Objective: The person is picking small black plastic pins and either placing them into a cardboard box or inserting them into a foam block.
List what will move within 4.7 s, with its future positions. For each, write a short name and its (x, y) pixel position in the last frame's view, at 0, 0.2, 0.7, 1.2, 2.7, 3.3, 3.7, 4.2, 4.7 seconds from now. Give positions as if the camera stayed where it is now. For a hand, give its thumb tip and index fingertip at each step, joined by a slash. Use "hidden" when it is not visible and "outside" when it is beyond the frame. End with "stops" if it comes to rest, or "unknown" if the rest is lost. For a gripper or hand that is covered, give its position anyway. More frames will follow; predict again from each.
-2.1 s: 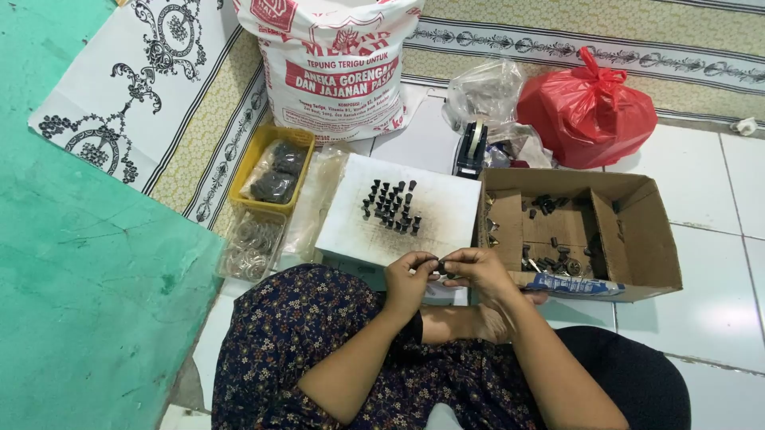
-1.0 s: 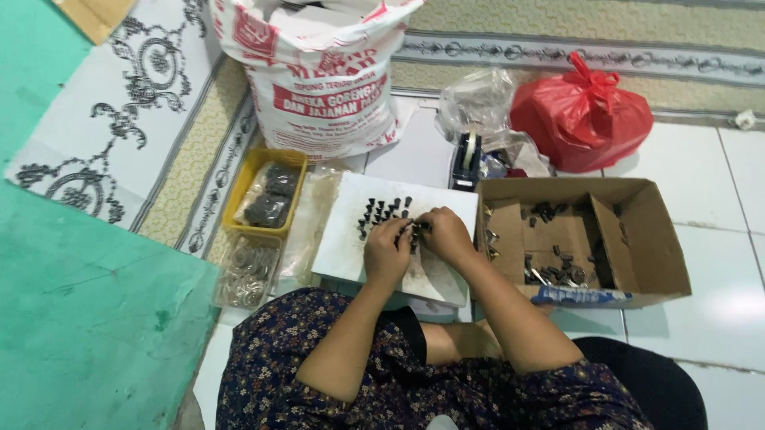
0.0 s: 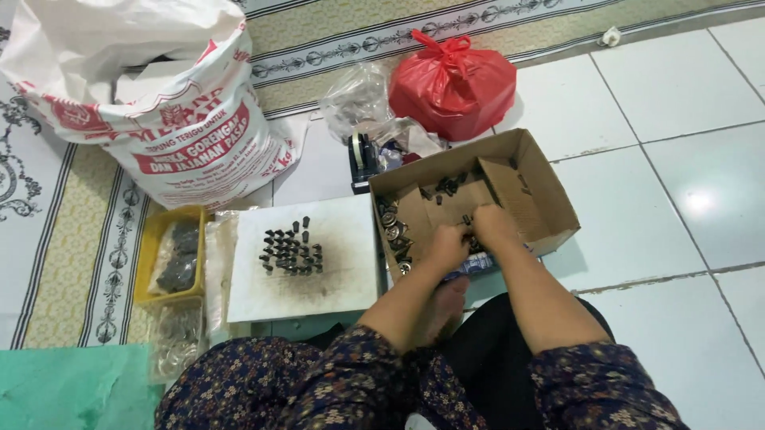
small black plastic pin: hidden hidden (438, 240) (422, 240) (378, 273) (368, 274) (371, 273) (380, 278) (357, 253)
left hand: (464, 240)/(467, 236) (465, 244)/(462, 241) (450, 246)/(445, 235) (427, 249)/(418, 242) (380, 281)/(378, 272) (367, 278)/(368, 271) (368, 280)/(367, 272) (373, 285)/(372, 278) (354, 260)/(352, 253)
right hand: (481, 220)/(485, 224) (482, 220)/(482, 225) (463, 222)/(467, 214) (434, 240)/(434, 231) (395, 256)/(395, 250) (370, 271)/(367, 269) (379, 279)/(376, 274) (382, 277)/(389, 275) (364, 262)/(365, 249)

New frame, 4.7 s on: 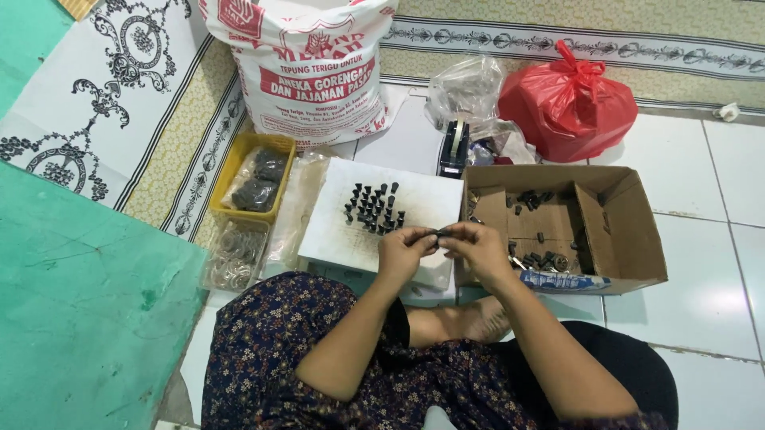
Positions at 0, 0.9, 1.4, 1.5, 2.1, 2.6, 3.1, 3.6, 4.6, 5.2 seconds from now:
small black plastic pin: (436, 234) (394, 196) hidden hidden hidden hidden hidden hidden hidden hidden
left hand: (432, 239)/(431, 233) (403, 197)/(399, 181) (507, 247)/(512, 236) (520, 250)/(518, 245) (499, 238)/(501, 238) (515, 238)/(519, 227) (518, 258)/(514, 242) (520, 243)/(519, 241) (529, 228)/(527, 218) (536, 215)/(527, 211)
right hand: (442, 245)/(444, 233) (449, 212)/(444, 195) (585, 218)/(582, 211) (562, 228)/(561, 220) (540, 246)/(538, 246) (559, 238)/(553, 240) (552, 252)/(547, 250) (532, 246)/(534, 236) (546, 227)/(548, 206) (538, 226)/(548, 190)

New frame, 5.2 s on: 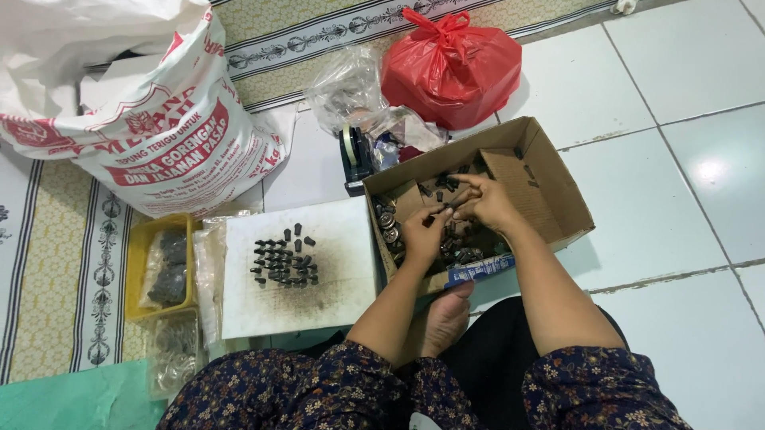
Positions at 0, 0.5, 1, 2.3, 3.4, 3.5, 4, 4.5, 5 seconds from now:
small black plastic pin: (447, 208) (438, 228) (434, 249) (359, 312) (363, 331) (360, 328) (280, 285) (310, 267) hidden
left hand: (448, 211)/(441, 208) (443, 238)/(437, 230) (435, 262)/(430, 253) (359, 319)/(360, 308) (361, 335)/(360, 328) (355, 331)/(354, 324) (293, 281)/(289, 272) (319, 261)/(315, 252) (446, 249)/(448, 237)
right hand: (457, 219)/(455, 177) (448, 226)/(450, 216) (442, 242)/(440, 238) (358, 314)/(357, 311) (360, 336)/(361, 326) (357, 328)/(358, 320) (332, 262)/(330, 249) (342, 264)/(328, 247) (493, 243)/(498, 226)

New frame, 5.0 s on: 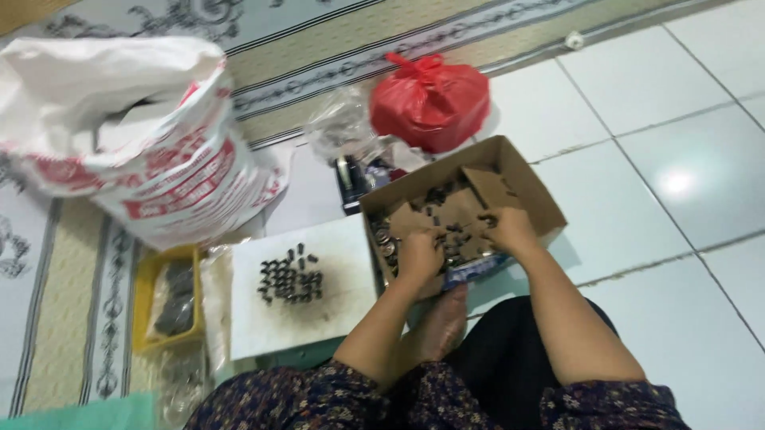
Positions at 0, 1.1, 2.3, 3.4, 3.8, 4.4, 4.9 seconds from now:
small black plastic pin: hidden (450, 220) (350, 292) (343, 303) (332, 285) (313, 251) hidden
left hand: (438, 246)/(439, 235) (450, 220)/(446, 222) (347, 301)/(354, 291) (341, 314)/(340, 306) (326, 292)/(327, 288) (294, 250)/(299, 240) (359, 242)/(355, 233)
right hand: (481, 238)/(484, 223) (453, 219)/(460, 214) (366, 270)/(362, 271) (352, 304)/(348, 297) (334, 288)/(335, 282) (338, 249)/(330, 243) (406, 219)/(396, 210)

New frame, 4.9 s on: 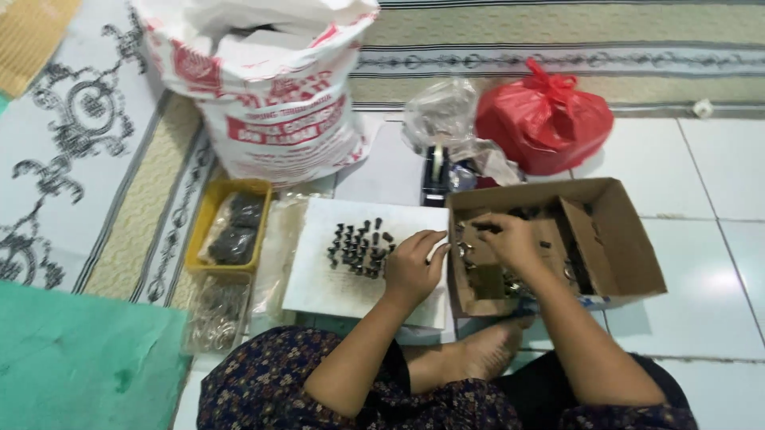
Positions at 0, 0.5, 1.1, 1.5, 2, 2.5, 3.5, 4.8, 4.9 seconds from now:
small black plastic pin: hidden hidden (527, 242) (521, 253) (492, 269) (485, 275) (447, 297) (413, 278) (391, 265)
left hand: (447, 246)/(445, 235) (510, 247)/(515, 243) (522, 238)/(521, 245) (517, 260)/(517, 250) (485, 275)/(487, 275) (478, 282)/(476, 279) (443, 302)/(441, 291) (408, 288)/(408, 278) (394, 272)/(398, 262)
right hand: (483, 237)/(477, 224) (535, 256)/(535, 256) (535, 246)/(536, 240) (526, 255)/(528, 253) (499, 270)/(500, 270) (493, 277)/(493, 276) (459, 297)/(455, 296) (418, 284)/(421, 273) (416, 265)/(421, 255)

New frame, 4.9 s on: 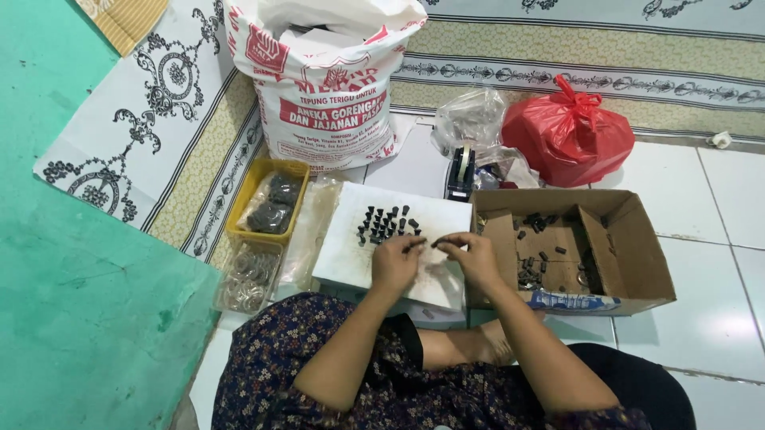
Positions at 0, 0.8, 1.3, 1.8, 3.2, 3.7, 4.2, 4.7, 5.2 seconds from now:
small black plastic pin: (416, 244) (446, 222) hidden hidden hidden hidden hidden hidden hidden
small black plastic pin: hidden hidden hidden hidden (524, 260) (483, 262) (457, 278) (453, 283) (455, 286)
left hand: (418, 250)/(422, 242) (453, 225)/(454, 215) (517, 262)/(516, 264) (512, 256)/(512, 259) (525, 268)/(520, 259) (480, 272)/(476, 263) (453, 285)/(449, 278) stops
right hand: (439, 248)/(444, 240) (458, 230)/(454, 215) (533, 260)/(538, 256) (532, 260)/(534, 260) (546, 254)/(542, 252) (492, 261)/(491, 258) (462, 274)/(461, 275) (456, 281)/(457, 283) (458, 283)/(459, 279)

